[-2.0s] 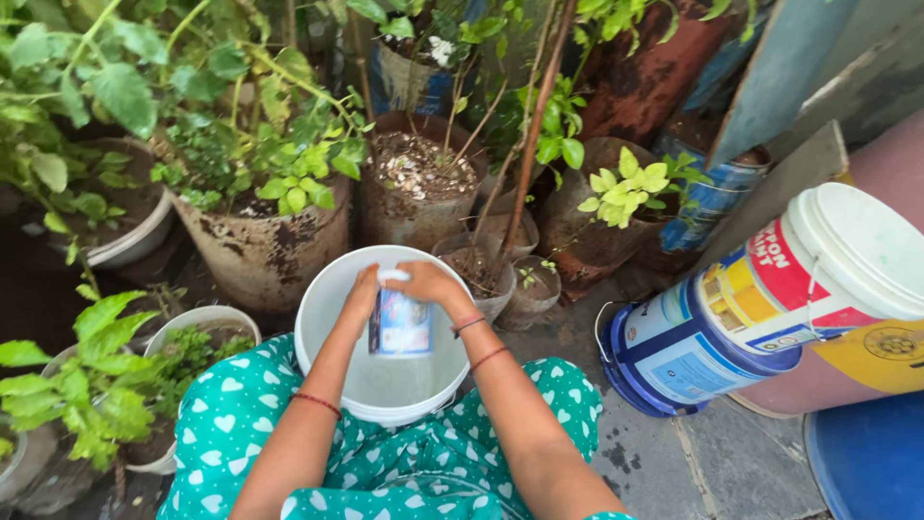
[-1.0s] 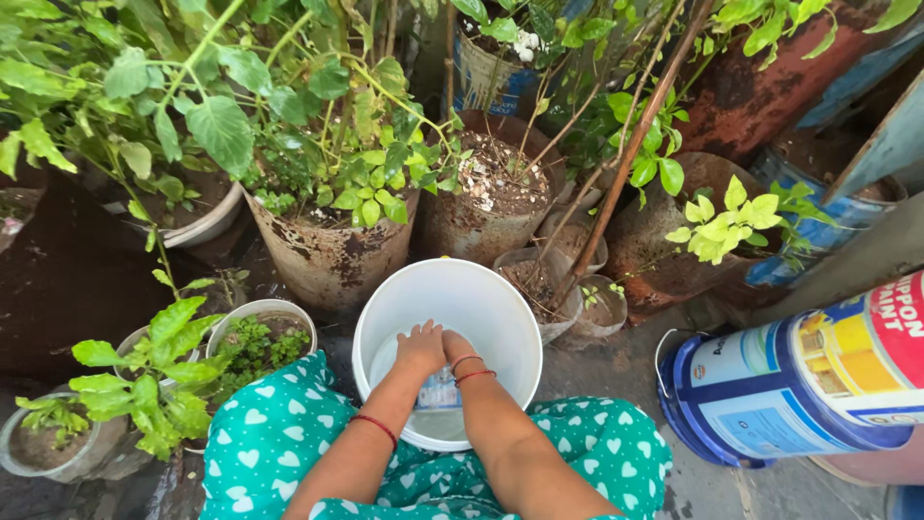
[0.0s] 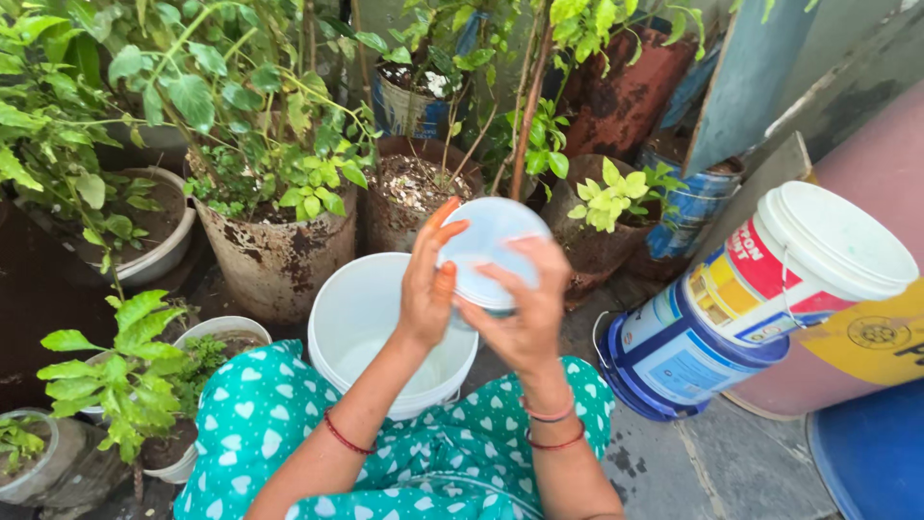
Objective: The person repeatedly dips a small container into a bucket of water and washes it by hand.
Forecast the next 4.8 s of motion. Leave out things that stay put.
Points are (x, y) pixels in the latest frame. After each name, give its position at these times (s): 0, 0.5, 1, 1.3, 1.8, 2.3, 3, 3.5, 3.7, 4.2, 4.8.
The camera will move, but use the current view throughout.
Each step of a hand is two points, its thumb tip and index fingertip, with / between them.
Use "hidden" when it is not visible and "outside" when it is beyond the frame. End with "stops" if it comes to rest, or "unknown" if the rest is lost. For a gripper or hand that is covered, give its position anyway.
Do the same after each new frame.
small white plastic tub with blue label: (492, 260) (783, 252) (515, 196) (432, 297) (403, 336) (399, 365) (396, 345) (443, 271) (530, 274) (617, 105) (446, 290)
left hand: (447, 265)/(462, 224) (687, 293)/(740, 211) (504, 124)/(509, 112) (411, 247)/(414, 236) (392, 324)/(378, 313) (393, 339)/(384, 324) (388, 318)/(381, 301) (414, 269)/(407, 233) (486, 303)/(491, 231) (618, 52)/(613, 18) (429, 237)/(431, 227)
right hand: (456, 302)/(478, 272) (683, 278)/(783, 280) (518, 146)/(532, 126) (428, 258)/(434, 253) (394, 323)/(394, 316) (383, 330)/(387, 332) (383, 319)/(385, 318) (433, 289)/(437, 272) (493, 321)/(519, 293) (633, 52)/(672, 15) (446, 254)/(456, 245)

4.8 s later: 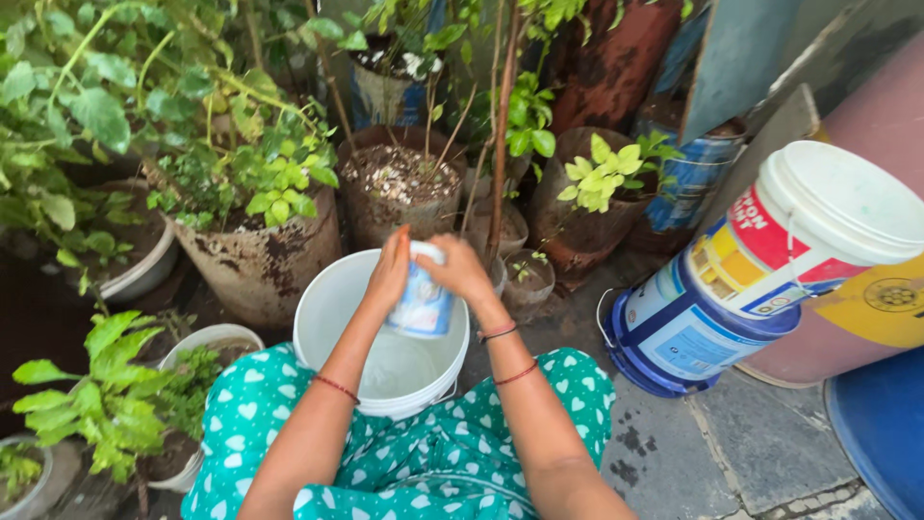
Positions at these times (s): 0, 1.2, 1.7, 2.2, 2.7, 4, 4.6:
small white plastic tub with blue label: (422, 293) (387, 368) (382, 355) (388, 291) (544, 298) (379, 366) (384, 371)
left hand: (401, 238)/(405, 227) (375, 346)/(371, 339) (366, 333)/(362, 321) (367, 283)/(359, 264) (470, 354)/(487, 253) (368, 340)/(366, 336) (373, 349)/(369, 337)
right hand: (418, 257)/(429, 247) (365, 334)/(371, 335) (362, 328)/(363, 328) (386, 300)/(382, 290) (473, 355)/(536, 323) (361, 343)/(369, 338) (369, 343)/(374, 343)

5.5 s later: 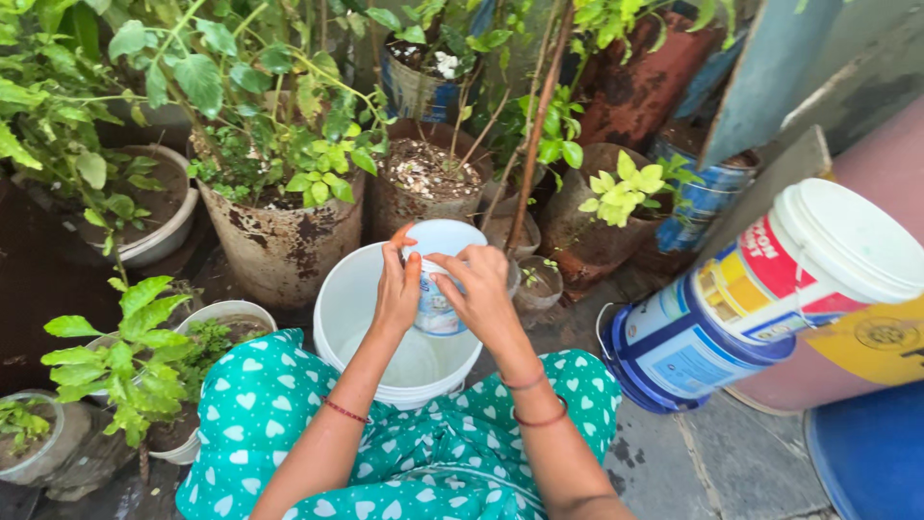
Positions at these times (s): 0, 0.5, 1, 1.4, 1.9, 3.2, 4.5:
small white plastic tub with blue label: (443, 277) (696, 333) (580, 56) (426, 299) (408, 347) (425, 275) (558, 76)
left hand: (413, 256)/(411, 243) (631, 363)/(664, 292) outside (414, 243)/(418, 248) (393, 327)/(382, 325) (402, 254)/(402, 237) unknown
right hand: (436, 285)/(433, 266) (597, 379)/(667, 366) outside (412, 274)/(412, 257) (397, 334)/(400, 326) (422, 287)/(426, 271) (562, 34)/(600, 2)

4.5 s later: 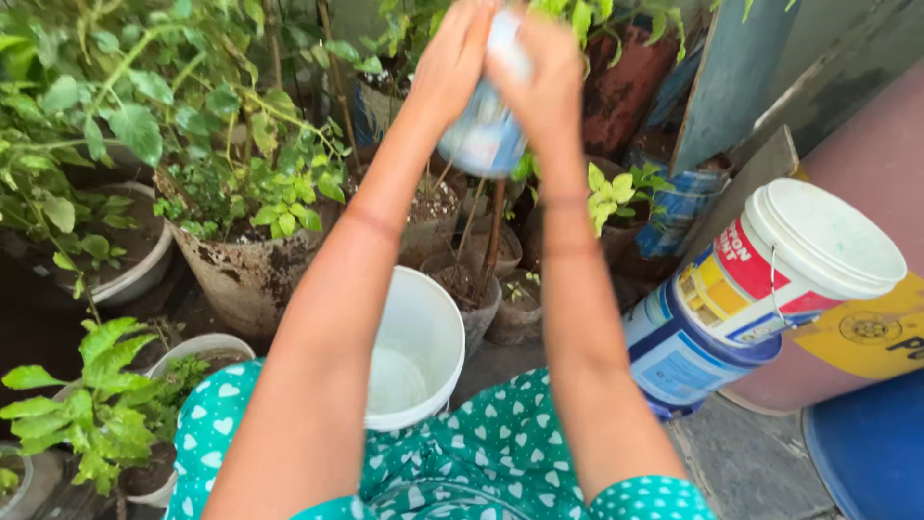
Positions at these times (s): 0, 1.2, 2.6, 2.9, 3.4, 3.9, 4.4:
small white plastic tub with blue label: (491, 104) (385, 390) (548, 337) (705, 393) (464, 233) (391, 374) (389, 394)
right hand: (490, 65)/(522, 33) (372, 362)/(377, 361) (488, 401)/(556, 361) (604, 407)/(687, 407) (463, 200)/(479, 180) (388, 365)/(375, 353) (377, 365)/(380, 364)

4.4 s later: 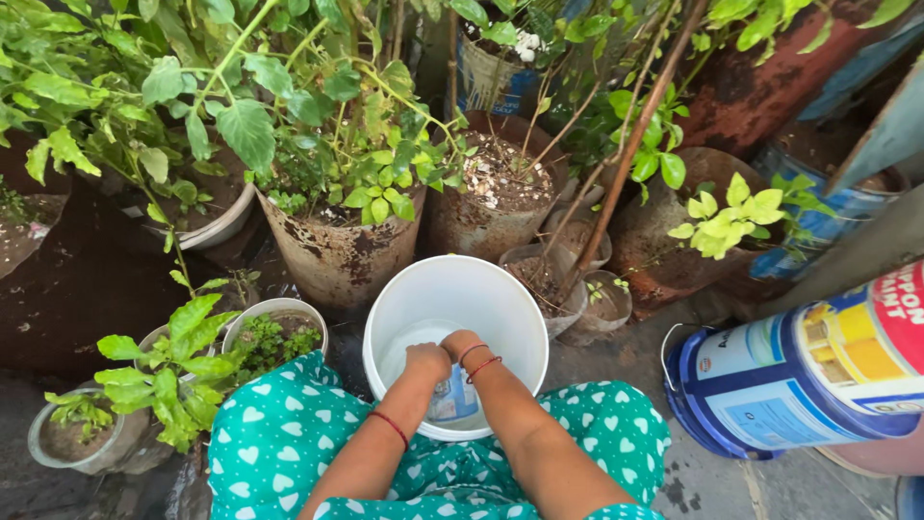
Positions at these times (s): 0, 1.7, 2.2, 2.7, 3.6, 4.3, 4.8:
small white plastic tub with blue label: (453, 390) (791, 517) (671, 153) (474, 367) (456, 376) (487, 334) (706, 458)
left hand: (443, 365)/(441, 363) outside/(764, 448) unknown
right hand: (444, 358)/(446, 356) outside (695, 99)/(739, 51) (462, 359)/(452, 335) (433, 343)/(435, 343) (485, 328)/(489, 314) (664, 471)/(715, 482)

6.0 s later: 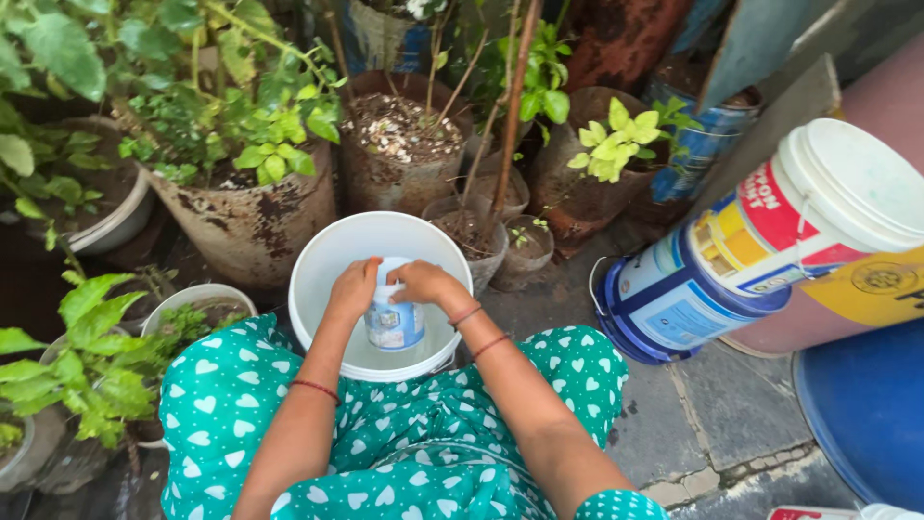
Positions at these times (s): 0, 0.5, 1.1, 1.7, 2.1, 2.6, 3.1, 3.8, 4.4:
small white plastic tub with blue label: (394, 308) (393, 336) (385, 328) (395, 286) (545, 284) (697, 253) (524, 279) (380, 331) (380, 343)
left hand: (372, 260)/(380, 263) (377, 315)/(367, 313) (369, 309)/(366, 299) (379, 263)/(378, 247) (511, 318)/(539, 273) (709, 224)/(725, 191) (492, 249)/(501, 236) (373, 309)/(359, 295) (382, 315)/(368, 298)
right hand: (394, 305)/(391, 291) (375, 320)/(376, 311) (361, 301)/(362, 302) (391, 285)/(389, 270) (508, 333)/(524, 316) (698, 254)/(724, 238) (512, 254)/(519, 246) (375, 317)/(371, 306) (379, 314)/(383, 315)

